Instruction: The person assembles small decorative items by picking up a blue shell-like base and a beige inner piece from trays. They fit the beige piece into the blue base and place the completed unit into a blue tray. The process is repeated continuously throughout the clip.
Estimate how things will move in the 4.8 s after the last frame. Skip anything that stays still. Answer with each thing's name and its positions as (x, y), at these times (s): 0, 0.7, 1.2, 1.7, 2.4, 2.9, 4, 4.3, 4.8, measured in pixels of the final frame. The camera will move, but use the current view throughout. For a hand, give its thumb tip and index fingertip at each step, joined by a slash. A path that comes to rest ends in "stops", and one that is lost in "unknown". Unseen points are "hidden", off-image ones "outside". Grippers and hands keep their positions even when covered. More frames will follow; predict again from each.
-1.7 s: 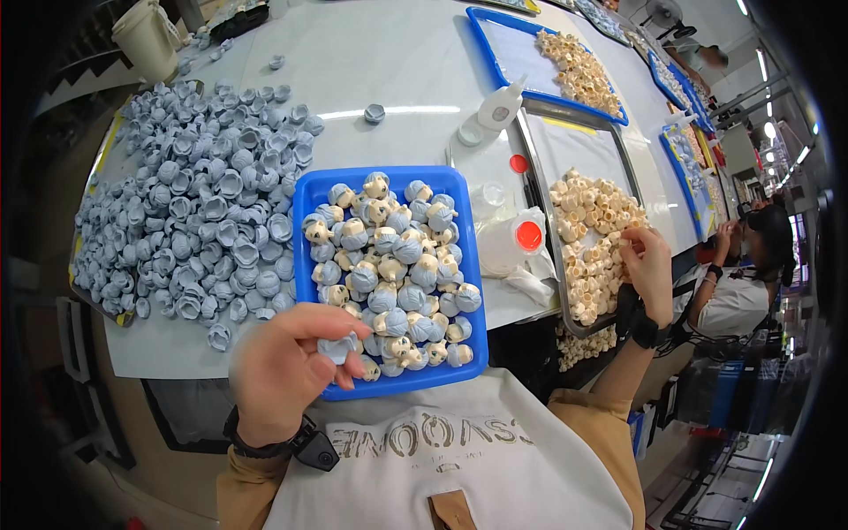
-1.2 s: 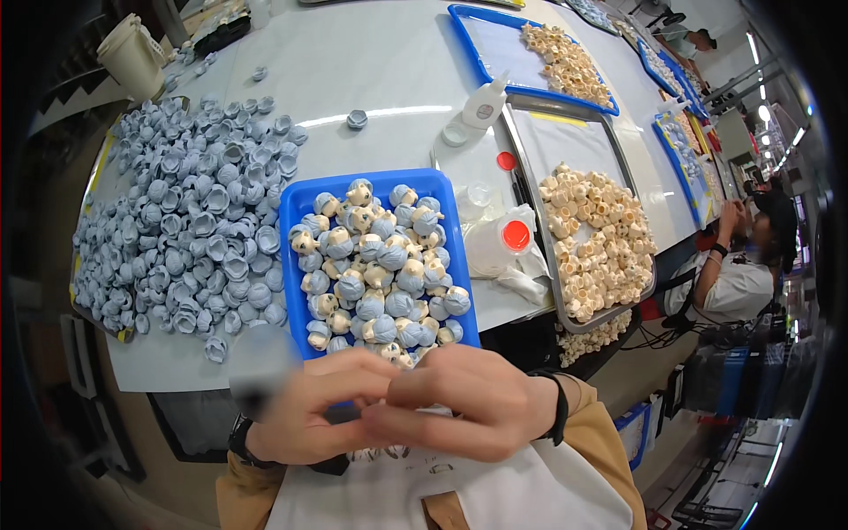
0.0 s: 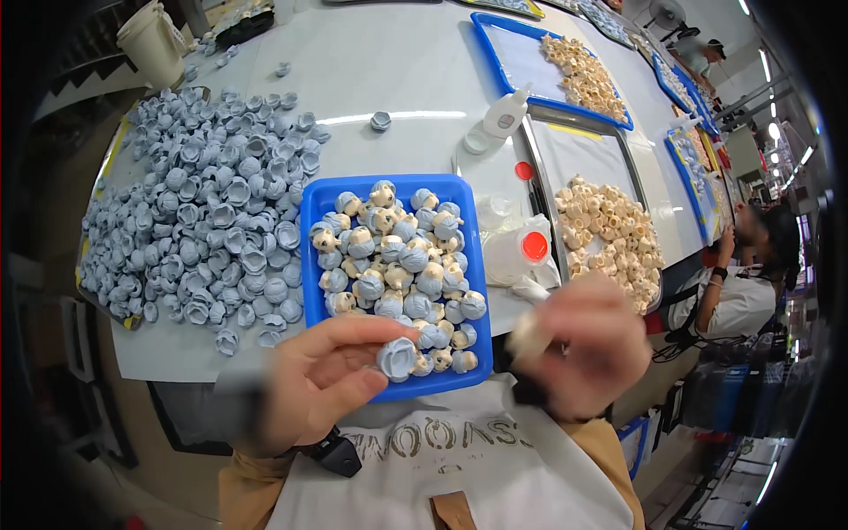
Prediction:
blue shell base: hidden hidden hidden (189, 341) (168, 339) (350, 366) (348, 352) (413, 392) (409, 383)
beige doll head piece: hidden hidden hidden hidden (607, 284) (435, 367) (549, 241) (516, 282) (428, 376)
blue shell base: hidden hidden hidden hidden (185, 391) (397, 371) (307, 367) (372, 397) (363, 393)
left hand: (375, 380)/(390, 321) (341, 384)/(317, 301) (247, 330)/(180, 298) (187, 328)/(176, 307) (151, 350)/(163, 316) (395, 381)/(412, 347) (337, 356)/(366, 309) (420, 403)/(435, 383) (414, 401)/(418, 357)
right hand: (521, 341)/(539, 316) (377, 380)/(378, 343) (394, 281)/(407, 206) (596, 269)/(606, 254) (604, 300)/(620, 268) (437, 382)/(435, 362) (557, 252)/(552, 229) (465, 412)/(447, 403) (451, 382)/(444, 363)

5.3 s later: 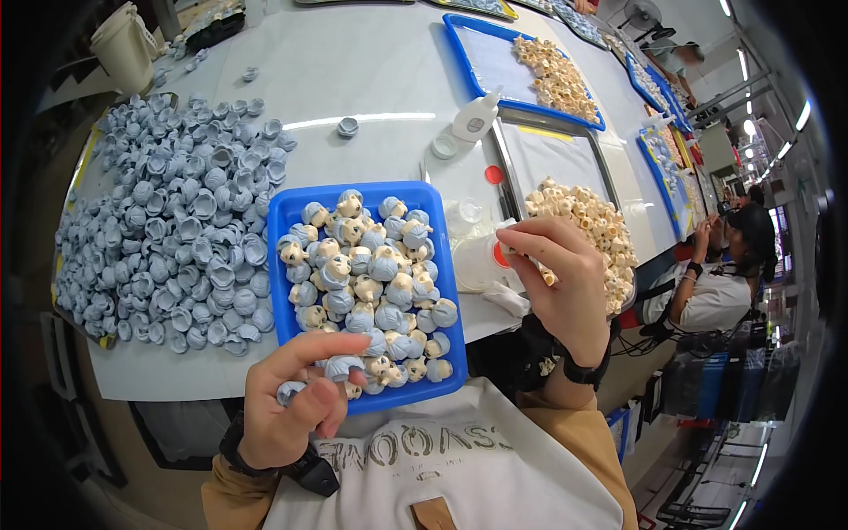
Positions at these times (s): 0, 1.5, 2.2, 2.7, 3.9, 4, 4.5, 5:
blue shell base: (292, 394) (243, 381) (354, 396) hidden (390, 378) (388, 382) (362, 394) hidden
beige doll head piece: hidden hidden (568, 257) hidden (450, 388) (412, 382) hidden hidden
blue shell base: hidden hidden hidden hidden (337, 383) (341, 384) (294, 378) (249, 369)
left hand: (325, 382)/(356, 348) (208, 351)/(246, 379) (361, 399)/(393, 384) (359, 388)/(400, 388) (381, 400)/(393, 353) (379, 398)/(392, 358) (338, 370)/(362, 386) (206, 353)/(258, 341)
right hand: (518, 256)/(507, 236) (384, 306)/(361, 255) (578, 267)/(574, 248) (393, 415)/(379, 393) (453, 391)/(460, 374) (431, 390)/(425, 371) (387, 404)/(386, 358) (375, 324)/(374, 249)

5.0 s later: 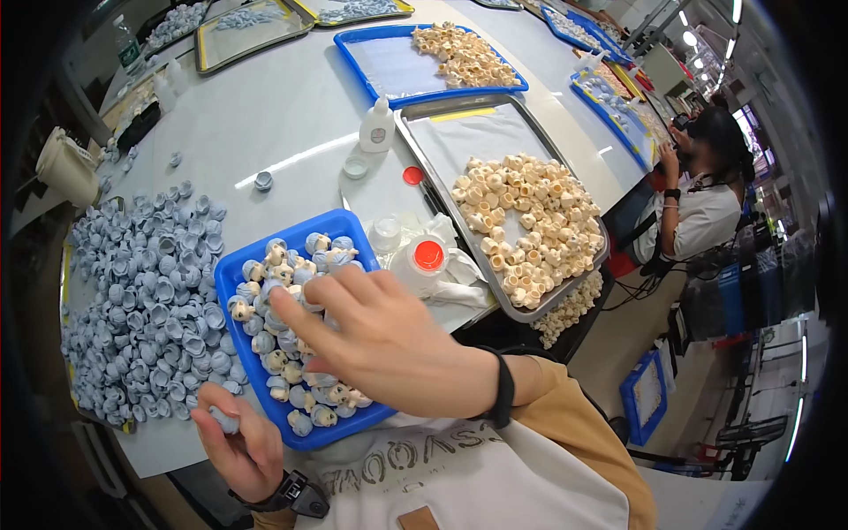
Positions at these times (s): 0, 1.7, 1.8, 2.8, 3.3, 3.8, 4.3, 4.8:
blue shell base: (224, 419) (252, 382) (252, 383) (331, 443) (301, 405) (285, 389) (280, 387) (307, 394)
beige doll head piece: hidden hidden hidden (317, 422) (443, 320) (449, 257) (436, 250) (441, 270)
blue shell base: hidden hidden hidden (300, 433) (270, 414) (257, 407) (252, 402) (267, 407)
left hand: (189, 413)/(224, 395) (229, 393)/(251, 352) (229, 392)/(254, 352) (317, 432)/(350, 427) (290, 410)/(314, 381) (279, 407)/(277, 356) (266, 404)/(269, 359) (296, 412)/(295, 363)
right hand: (319, 356)/(286, 294) (500, 238)/(496, 231) (501, 239)/(496, 232) (363, 446)/(319, 424) (448, 329)/(438, 305) (449, 260)/(453, 241) (439, 256)/(442, 240) (446, 291)/(447, 266)

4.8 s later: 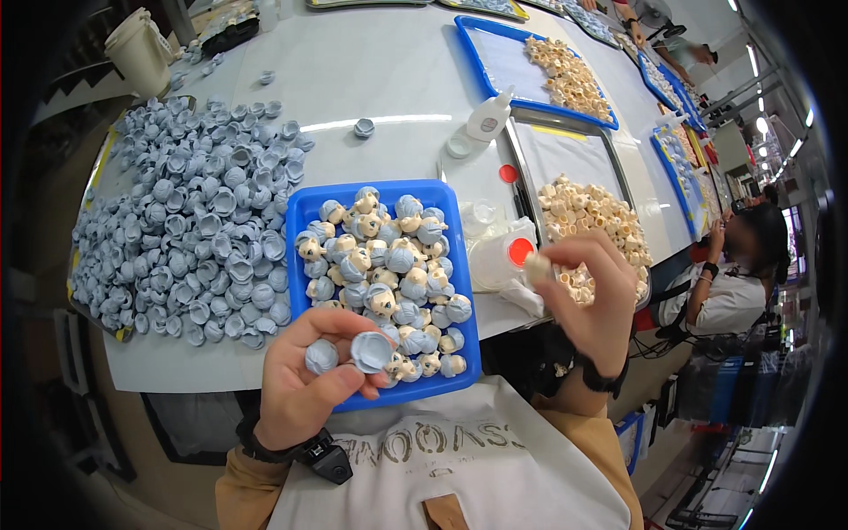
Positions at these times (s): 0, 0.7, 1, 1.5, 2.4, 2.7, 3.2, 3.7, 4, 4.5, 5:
blue shell base: (371, 352) (400, 378) (381, 296) hidden hidden hidden hidden hidden hidden hidden hidden
beige doll head piece: (537, 268) (406, 369) (397, 292) hidden hidden hidden hidden hidden hidden hidden hidden
blue shell base: (321, 356) (343, 385) (263, 372) (337, 358) (374, 386) (380, 390) (376, 383) (372, 361) (403, 366) (402, 380) (411, 376)
beige doll head piece: hidden hidden hidden hidden hidden hidden (531, 254) (537, 259) (528, 304) (414, 387) (413, 365)
left hand: (355, 370)/(366, 318) (383, 377)/(391, 321) (250, 360)/(299, 327) (319, 369)/(352, 320) (380, 416)/(401, 367) (376, 407)/(411, 360) (364, 408)/(384, 358) (366, 390)/(377, 333) (383, 390)/(394, 331) (385, 391)/(401, 348) (388, 365)/(396, 317)
right hand: (533, 289)/(545, 266) (400, 392)/(406, 350) (403, 327)/(403, 278) (587, 262)/(588, 249) (385, 410)/(390, 380) (417, 398)/(410, 379) (536, 260)/(535, 241) (543, 267)/(545, 252) (528, 321)/(540, 288) (424, 401)/(415, 373) (406, 385)/(418, 343)

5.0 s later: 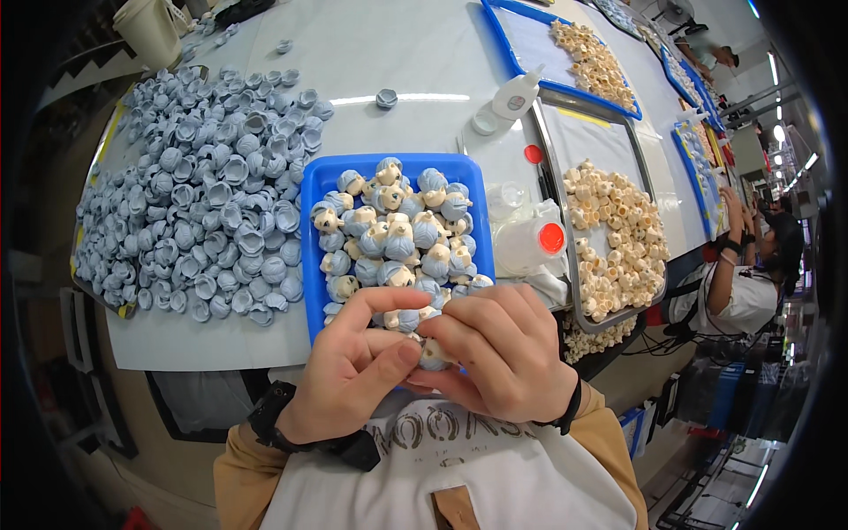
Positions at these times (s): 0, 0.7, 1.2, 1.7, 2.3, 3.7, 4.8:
white glue bottle: (515, 97) (515, 97) (520, 96) (636, 212) (620, 265) (622, 237) (526, 96)
handful of blue shell bases: hidden hidden (194, 313) (192, 335) (167, 346) (200, 277) (182, 326)
left hand: (407, 348)/(415, 297) (226, 315)/(158, 278) (207, 310)/(181, 295) (200, 314)/(189, 320) (173, 319)/(178, 330) (162, 235)/(199, 253) (135, 320)/(205, 357)
right hand: (424, 370)/(440, 325) (473, 305)/(464, 239) (518, 112)/(526, 84) (623, 231)/(616, 205) (612, 281)/(603, 249) (608, 284)/(596, 248) (507, 132)/(525, 122)

